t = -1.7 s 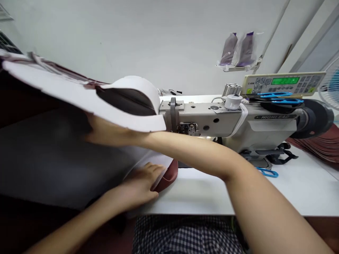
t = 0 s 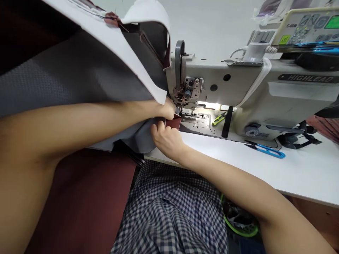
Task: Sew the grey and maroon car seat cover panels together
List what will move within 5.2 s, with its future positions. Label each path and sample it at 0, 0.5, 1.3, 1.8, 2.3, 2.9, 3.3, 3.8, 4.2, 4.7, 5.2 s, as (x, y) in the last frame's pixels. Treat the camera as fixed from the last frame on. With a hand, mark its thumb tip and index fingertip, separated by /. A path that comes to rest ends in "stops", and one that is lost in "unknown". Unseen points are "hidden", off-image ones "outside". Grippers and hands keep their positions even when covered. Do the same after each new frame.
grey and maroon car seat cover: (79, 102) (76, 120) (124, 96) (123, 92) (125, 92) (127, 91) (124, 93) (126, 97) (123, 97) (123, 100) (124, 102)
right hand: (159, 131)/(158, 131) (144, 138)/(144, 141) (149, 163)/(148, 159) (152, 159)/(152, 155) (156, 151)/(156, 149) (160, 144)/(159, 142) (163, 138)/(162, 138) (166, 136)/(166, 136) (163, 134)/(162, 136) (165, 144)/(163, 138) (170, 137)/(169, 136)

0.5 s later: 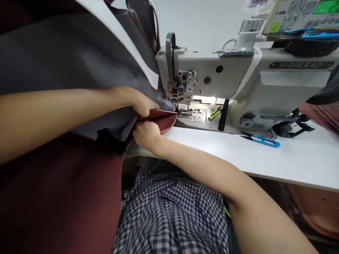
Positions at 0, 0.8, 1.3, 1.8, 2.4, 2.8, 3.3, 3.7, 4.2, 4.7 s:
grey and maroon car seat cover: (69, 120) (117, 94) (116, 91) (118, 90) (120, 89) (118, 92) (120, 95) (116, 94) (116, 98) (118, 100)
left hand: (143, 111)/(151, 113) (158, 135)/(168, 132) (156, 135)/(169, 130) (159, 130)/(173, 126) (163, 122)/(174, 121) (166, 119)/(174, 120) (168, 118)/(173, 120) (167, 122)/(166, 123) (164, 126)/(172, 127) (165, 122)/(173, 124)
right hand: (141, 136)/(141, 138) (147, 159)/(146, 156) (150, 156)/(150, 152) (154, 148)/(154, 146) (157, 141)/(156, 140) (160, 135)/(159, 135) (162, 132)/(163, 133) (159, 131)/(159, 133) (162, 140)/(160, 134) (167, 134)/(166, 132)

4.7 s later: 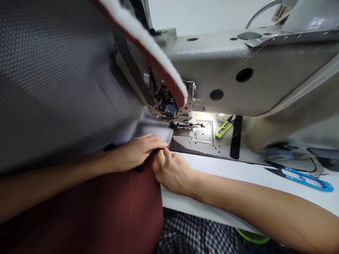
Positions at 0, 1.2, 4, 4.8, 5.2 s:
grey and maroon car seat cover: (74, 131) (81, 126) (92, 152) (55, 133) (81, 123)
right hand: (160, 166)/(158, 161) (167, 154)/(165, 152) (164, 161)/(158, 149) stops

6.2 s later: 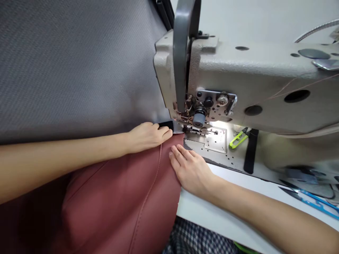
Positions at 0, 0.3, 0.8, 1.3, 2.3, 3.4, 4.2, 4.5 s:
grey and maroon car seat cover: (87, 120) (97, 119) (106, 125) (109, 127) (108, 144) (89, 138) (105, 131) (107, 131)
left hand: (158, 132)/(165, 134) (166, 141)/(172, 140) (173, 142)/(176, 144) (175, 141)/(178, 144) unknown
right hand: (177, 166)/(171, 153) (178, 166)/(173, 153) (181, 160)/(176, 149) (174, 169)/(169, 156) (173, 178)/(166, 153) (167, 176)/(163, 157) (164, 177)/(161, 166) (166, 173)/(163, 162)

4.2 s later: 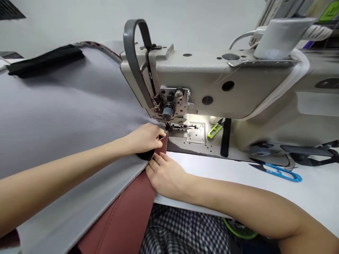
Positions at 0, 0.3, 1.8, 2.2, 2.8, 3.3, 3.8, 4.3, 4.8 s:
grey and maroon car seat cover: (85, 138) (87, 137) (64, 145) (75, 141) (93, 134) (95, 136) (100, 130) (106, 133) (102, 136)
right hand: (150, 174)/(147, 165) (152, 171)/(149, 161) (141, 182)/(144, 180) unknown

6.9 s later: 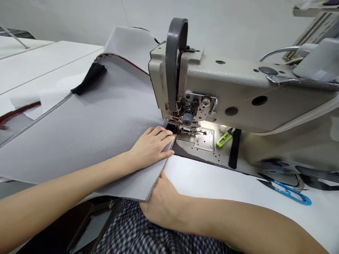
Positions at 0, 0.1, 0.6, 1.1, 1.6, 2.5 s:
left hand: (172, 151)/(173, 138) (172, 153)/(173, 138) (170, 152)/(173, 142) (171, 150)/(174, 141) (175, 168)/(177, 139) (154, 181)/(166, 165)
right hand: (138, 195)/(129, 187) (137, 203)/(129, 195) (199, 133)/(198, 133) (199, 134)/(197, 136) (200, 135)/(197, 135) (127, 228)/(143, 187)

